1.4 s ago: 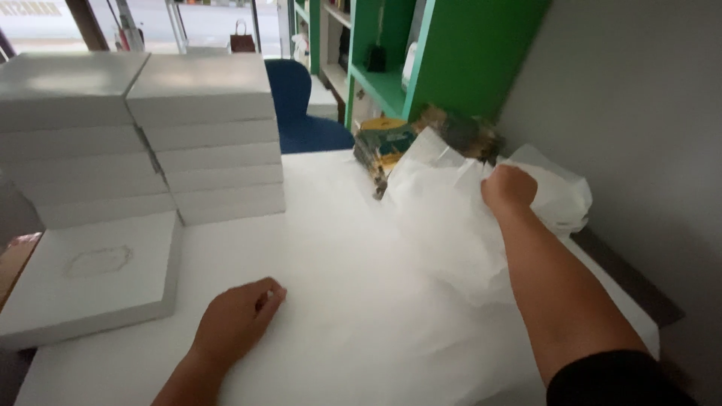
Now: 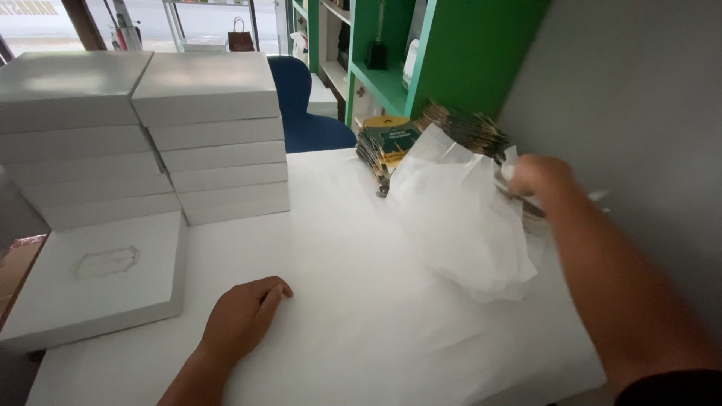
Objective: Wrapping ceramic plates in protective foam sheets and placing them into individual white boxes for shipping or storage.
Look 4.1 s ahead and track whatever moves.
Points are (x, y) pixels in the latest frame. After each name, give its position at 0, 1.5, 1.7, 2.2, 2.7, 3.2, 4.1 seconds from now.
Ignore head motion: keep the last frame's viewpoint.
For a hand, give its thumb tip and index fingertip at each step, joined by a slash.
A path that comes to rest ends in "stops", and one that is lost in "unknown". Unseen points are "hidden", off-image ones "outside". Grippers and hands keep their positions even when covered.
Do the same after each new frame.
white ceramic plate with gold rim: hidden (522, 70) (417, 173) (294, 320) (275, 333) stops
white ceramic plate with gold rim: hidden hidden (419, 175) (298, 322) (280, 334) hidden hidden
thin white foam sheet: (553, 189) (520, 68) (416, 170) (291, 323) (279, 329) (275, 325) (287, 301)
left hand: (273, 287)/(288, 304) (277, 278)/(294, 297) (269, 273)/(300, 271) (254, 288)/(266, 301) (232, 291)/(235, 313) (238, 274)/(235, 301) (247, 270)/(252, 272)
right hand: (514, 189)/(526, 186) (503, 157)/(513, 162) (431, 236)/(417, 233) (315, 371)/(286, 362) outside/(297, 302) (439, 325)/(459, 321) (391, 276)/(405, 203)

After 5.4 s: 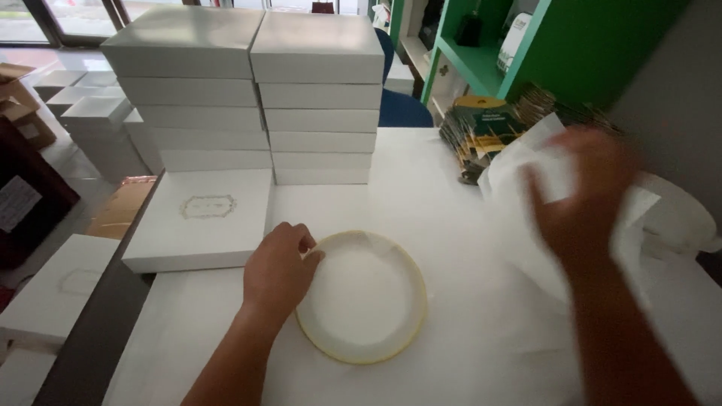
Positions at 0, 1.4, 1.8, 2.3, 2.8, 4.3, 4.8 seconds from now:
white ceramic plate with gold rim: (361, 297) (374, 288) (424, 170) (425, 198) (426, 207) hidden (430, 197)
thin white foam sheet: hidden hidden (363, 306) (363, 306) (360, 296) (391, 224) (376, 230)
left hand: (318, 252)/(311, 254) (320, 226)/(310, 259) (337, 238)/(335, 221) (308, 267)/(306, 254) (325, 227)/(328, 224) (339, 228)/(337, 228) (316, 218)/(325, 211)
right hand: (524, 167)/(538, 153) (407, 215)/(400, 234) (464, 183)/(453, 188) (468, 209)/(471, 196) (452, 208)/(473, 209) (444, 173)/(451, 190) (414, 218)/(415, 218)

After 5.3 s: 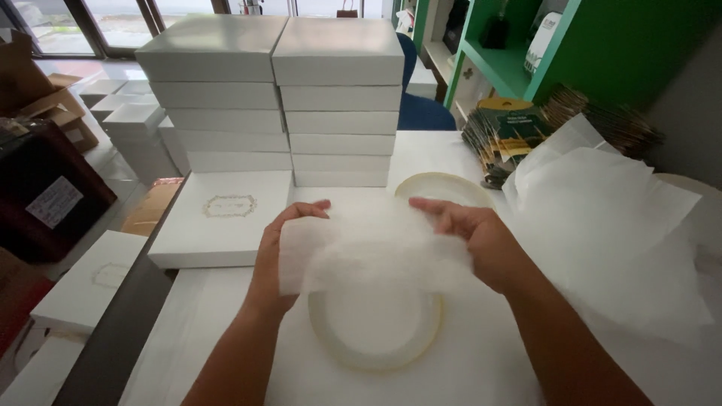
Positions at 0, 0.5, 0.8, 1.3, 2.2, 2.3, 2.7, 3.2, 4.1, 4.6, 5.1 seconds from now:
white ceramic plate with gold rim: (444, 194) (444, 194) (444, 194) (444, 194) (444, 194) (442, 212) (444, 205) (393, 240) (369, 300) (371, 300) (376, 312)
thin white foam sheet: (375, 248) (381, 278) (381, 304) (389, 316) (376, 310) (376, 310) (376, 310) (376, 310) (376, 310) (379, 314) hidden
left hand: (299, 211)/(323, 215) (330, 242)/(338, 230) (341, 246)/(347, 244) (365, 257)/(370, 245) (311, 251)/(313, 252) (311, 251)/(313, 251) (307, 254)/(308, 250) (308, 251)/(307, 249) (316, 245)/(311, 247) (321, 275)/(311, 290) (329, 287)/(315, 303)
right hand: (438, 239)/(424, 238) (444, 305)/(418, 275) (490, 204)/(439, 219) (406, 264)/(401, 267) (464, 206)/(471, 211) (482, 211)/(492, 216) (492, 217)/(499, 206) (455, 224)/(451, 204) (418, 260)/(411, 246) (423, 248)/(421, 270) (430, 286)/(436, 298)

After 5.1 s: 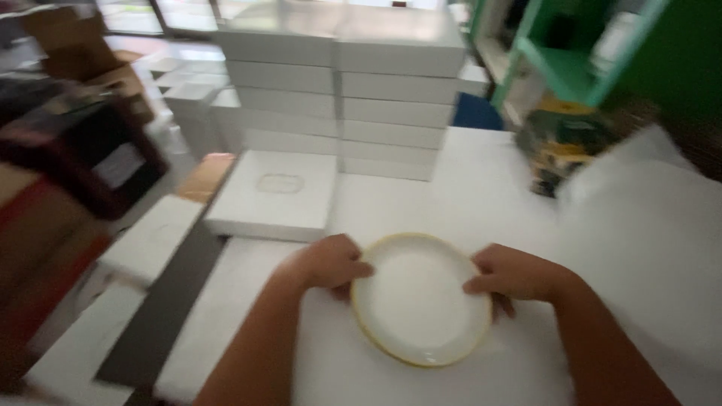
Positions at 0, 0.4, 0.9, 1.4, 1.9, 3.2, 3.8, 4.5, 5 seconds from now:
flat white box with gold emblem: (156, 237) (156, 237) (172, 232) (137, 221) (298, 171) (426, 206) (426, 210) (442, 217) (438, 203)
left hand: (368, 271)/(353, 285) (248, 238)/(242, 254) (132, 237)/(100, 245) (85, 223)/(59, 219) (201, 151)/(206, 159) (410, 216)/(373, 169) (441, 251)/(414, 193) (397, 190)/(406, 193) (377, 183)/(390, 196)
right hand: (469, 284)/(472, 297) (470, 233)/(467, 263) unknown

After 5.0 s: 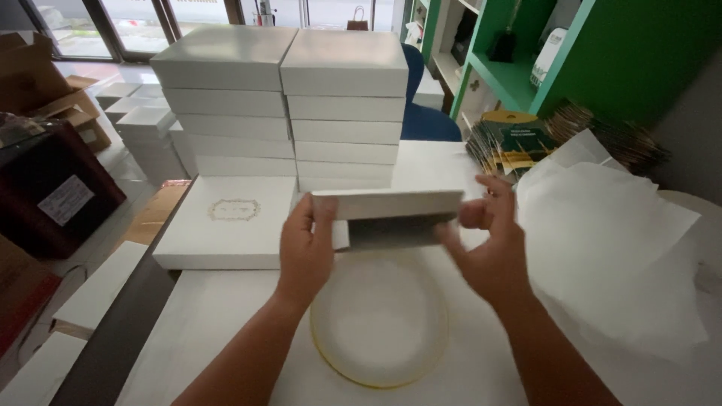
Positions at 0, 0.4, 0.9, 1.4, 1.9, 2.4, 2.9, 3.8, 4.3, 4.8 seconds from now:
white ceramic plate with gold rim: (379, 318) (379, 318) (379, 318) (379, 318) (385, 314) (410, 300) (521, 357) hidden hidden (398, 187)
white ceramic plate with gold rim: (379, 323) (379, 323) (379, 323) (379, 323) (385, 319) (410, 304) (519, 362) hidden hidden hidden
flat white box with gold emblem: (389, 218) (388, 215) (416, 211) (416, 221) (407, 203) (416, 209) (421, 234) (496, 290) (475, 278) (399, 227)
left hand: (323, 203)/(339, 215) (318, 201)/(331, 200) (310, 204)/(316, 195) (344, 243)/(365, 241) (346, 232)/(368, 209) (345, 237)/(373, 215) (379, 281)/(420, 259) outside (410, 256)/(397, 270) (372, 247)/(346, 202)
right hand: (443, 231)/(480, 179) (453, 220)/(453, 203) (478, 212)/(467, 220) (486, 196)/(480, 192) (428, 352)/(435, 311) (459, 328)/(456, 310) (600, 375)/(586, 367) (587, 401)/(547, 385) (591, 373)/(546, 358) (426, 234)/(448, 214)

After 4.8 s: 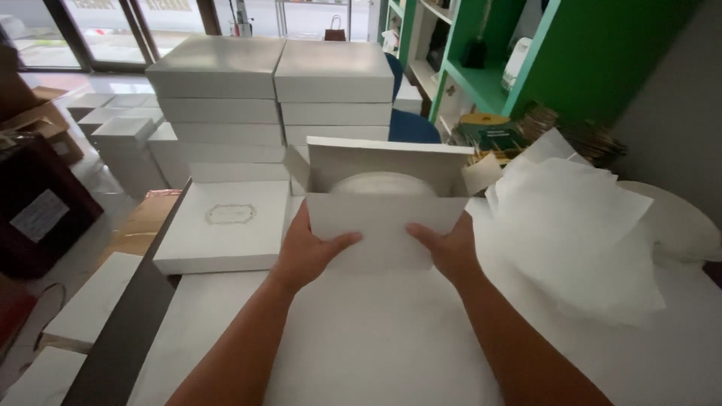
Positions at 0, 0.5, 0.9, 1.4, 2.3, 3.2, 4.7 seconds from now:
white ceramic plate with gold rim: (384, 184) (385, 189) (387, 197) (387, 202) hidden hidden hidden
flat white box with gold emblem: (386, 220) (386, 224) (386, 224) (386, 226) (384, 231) (387, 235) (222, 220)
left hand: (363, 239)/(335, 199) (358, 236)/(301, 179) (328, 207)/(336, 187) (332, 206)/(311, 168) (360, 234)/(344, 208) (367, 233)/(353, 223) (196, 275)/(204, 246)
right hand: (411, 225)/(430, 207) (407, 223)/(452, 191) (429, 216)/(478, 172) (433, 216)/(467, 184) (442, 231)/(445, 207) (454, 243)/(459, 223) (266, 241)/(296, 211)

